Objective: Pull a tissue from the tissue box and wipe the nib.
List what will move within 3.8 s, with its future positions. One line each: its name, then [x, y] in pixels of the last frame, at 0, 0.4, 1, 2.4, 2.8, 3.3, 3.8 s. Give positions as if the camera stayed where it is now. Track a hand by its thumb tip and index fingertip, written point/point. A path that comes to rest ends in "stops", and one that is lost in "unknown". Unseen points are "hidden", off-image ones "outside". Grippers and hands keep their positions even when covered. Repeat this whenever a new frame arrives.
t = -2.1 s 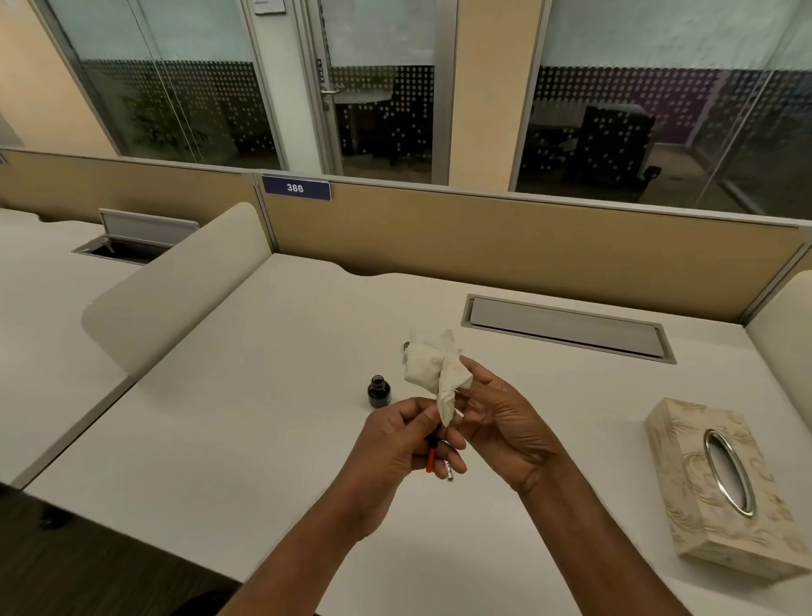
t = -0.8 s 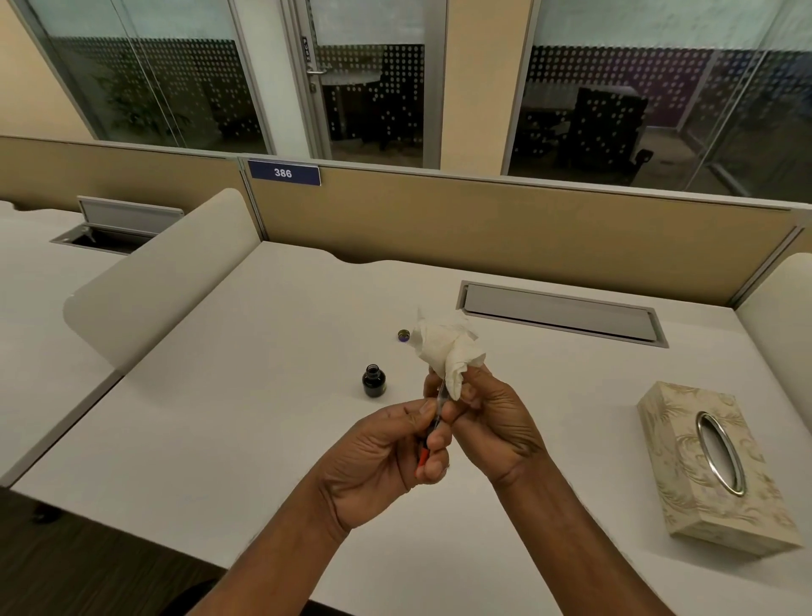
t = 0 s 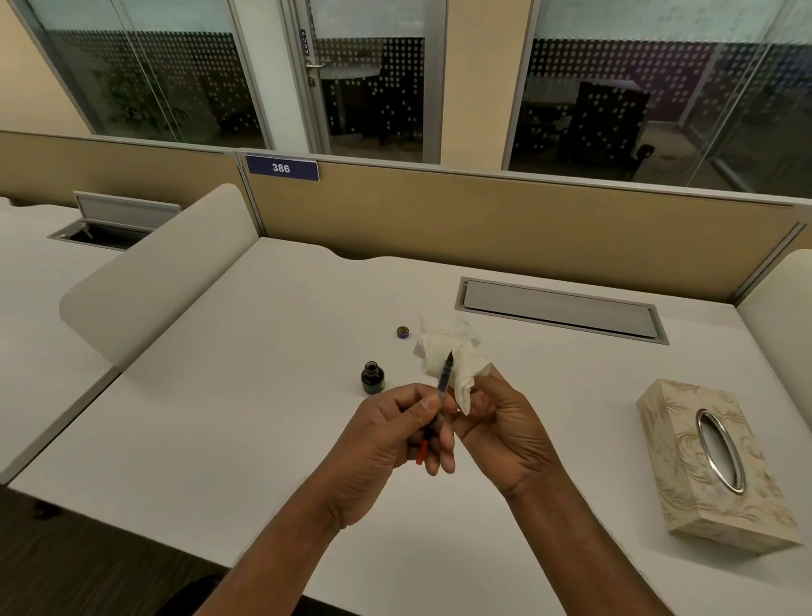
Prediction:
white crumpled tissue: [455, 356] [449, 353] [438, 346] [418, 339] [428, 342] [434, 347] [442, 349]
fountain pen nib section with red converter: [439, 400] [435, 395] [433, 385] [426, 390] [420, 428] [426, 429] [431, 420]
left hand: [436, 396]/[458, 412] [432, 393]/[449, 406] [431, 392]/[444, 400] [423, 392]/[440, 405] [430, 393]/[447, 400] [432, 404]/[452, 418] [440, 422]/[454, 428]
right hand: [465, 374]/[447, 341] [468, 359]/[443, 340] [463, 356]/[442, 344] [457, 358]/[429, 339] [437, 358]/[419, 336] [438, 369]/[418, 348] [449, 379]/[419, 350]

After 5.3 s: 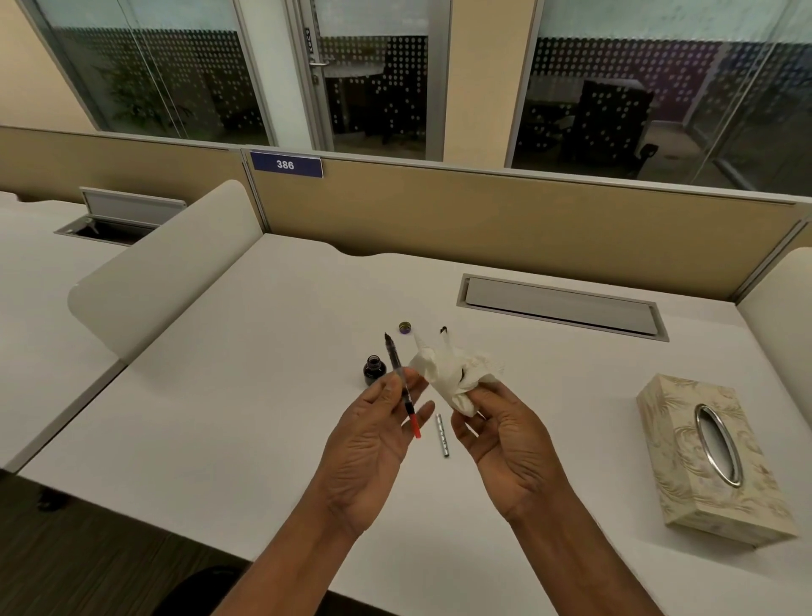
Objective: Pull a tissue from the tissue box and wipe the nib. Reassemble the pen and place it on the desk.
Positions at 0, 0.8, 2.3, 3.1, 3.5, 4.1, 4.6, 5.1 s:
white crumpled tissue: [450, 371] [436, 417] [388, 424] [368, 405] [368, 393] [381, 381] [387, 378] [385, 391]
fountain pen nib section with red converter: [402, 384] [427, 395] [379, 407] [360, 388] [360, 372] [370, 359] [375, 355] [377, 357]
silver patterned pen barrel: [441, 436] hidden [438, 426] [404, 425] [390, 433] [400, 423] [405, 414] [412, 410]
left hand: [400, 381]/[420, 369] [422, 395]/[449, 385] [383, 405]/[398, 400] [368, 382]/[375, 376] [369, 364]/[376, 360] [374, 354]/[388, 350] stops
right hand: [461, 389]/[460, 370] [441, 410]/[447, 414] [445, 441]/[452, 446] [409, 460]/[414, 466] [399, 466]/[401, 470] [409, 453]/[415, 460] [415, 445]/[419, 454] [420, 441]/[425, 447]

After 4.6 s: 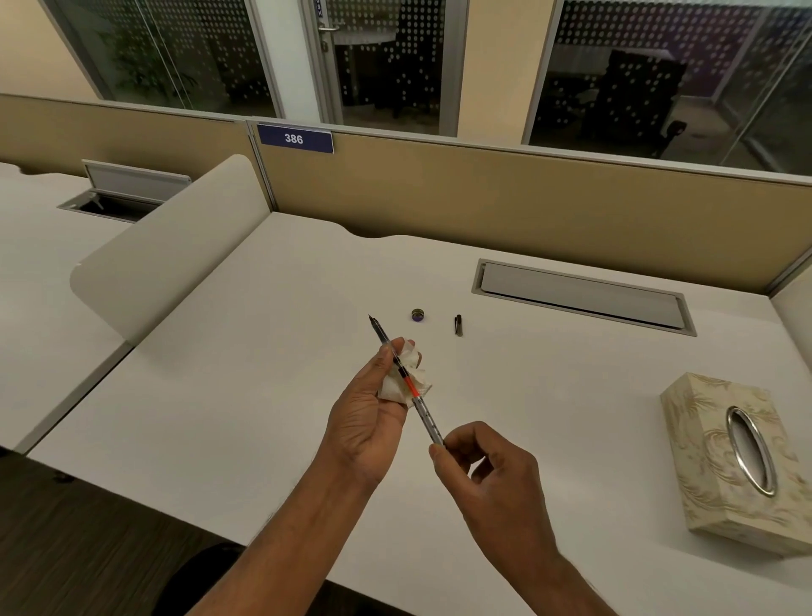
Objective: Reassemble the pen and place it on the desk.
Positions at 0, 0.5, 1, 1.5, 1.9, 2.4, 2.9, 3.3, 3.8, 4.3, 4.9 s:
white crumpled tissue: [405, 377] [402, 391] [398, 412] [403, 423] [400, 413] [393, 412] [395, 414] [396, 420] stops
silver patterned pen barrel: [428, 422] [436, 417] [438, 411] [435, 399] [431, 387] [427, 384] [429, 389] [440, 397] [429, 398] [423, 390] [429, 396]
left hand: [399, 348]/[414, 341] [397, 350]/[411, 342] [395, 364]/[411, 352] [410, 372]/[425, 359] [398, 346]/[424, 352] [397, 344]/[412, 341] [403, 354]/[418, 351] [404, 360]/[420, 358] [404, 364]/[421, 360] stops
right hand: [435, 452]/[441, 462] [441, 448]/[447, 456] [448, 437]/[452, 442] [439, 416]/[443, 418] [443, 412]/[445, 411] [440, 411]/[443, 408] [444, 407]/[440, 403] [440, 403]/[442, 402] [431, 401]/[430, 404] [428, 399]/[426, 400] [428, 402]/[431, 406]

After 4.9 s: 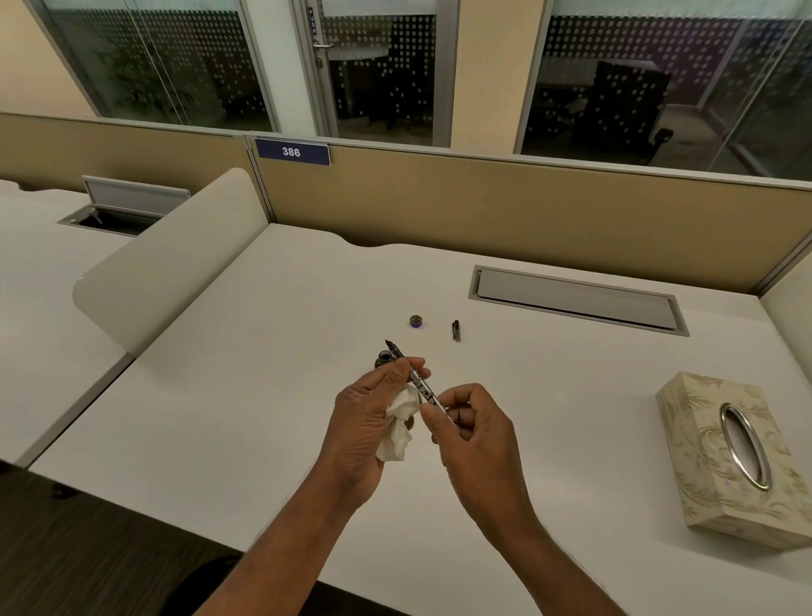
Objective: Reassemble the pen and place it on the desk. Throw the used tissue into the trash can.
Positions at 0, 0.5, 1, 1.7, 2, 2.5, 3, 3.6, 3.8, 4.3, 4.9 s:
white crumpled tissue: [398, 423] [400, 427] [399, 430] [399, 428] [398, 429] [375, 427] [383, 427] [372, 429] [365, 432] [351, 438] [331, 508]
fountain pen nib section with red converter: [401, 359] [404, 362] [405, 364] [407, 368] [414, 366] [442, 396] [440, 403] [441, 413] stops
silver patterned pen barrel: [429, 396] [429, 399] [425, 399] [425, 399] [426, 398] [445, 417] [445, 424] [446, 434] [446, 436] [448, 448] [448, 448]
left hand: [407, 366]/[426, 365] [411, 369]/[429, 370] [409, 373]/[428, 374] [411, 375]/[429, 379] [411, 374]/[425, 378] [377, 378]/[389, 386] [394, 389]/[395, 391] [368, 428]/[382, 403] [360, 432]/[375, 407] [346, 429]/[354, 401] [333, 496]/[335, 458]
right hand: [428, 402]/[431, 406] [430, 404]/[431, 408] [434, 411]/[425, 429] [433, 410]/[428, 426] [430, 410]/[429, 425] [448, 427]/[449, 440] [445, 436]/[447, 445] [446, 449]/[450, 456] [446, 449]/[448, 455] [433, 448]/[450, 441] [341, 501]/[346, 488]

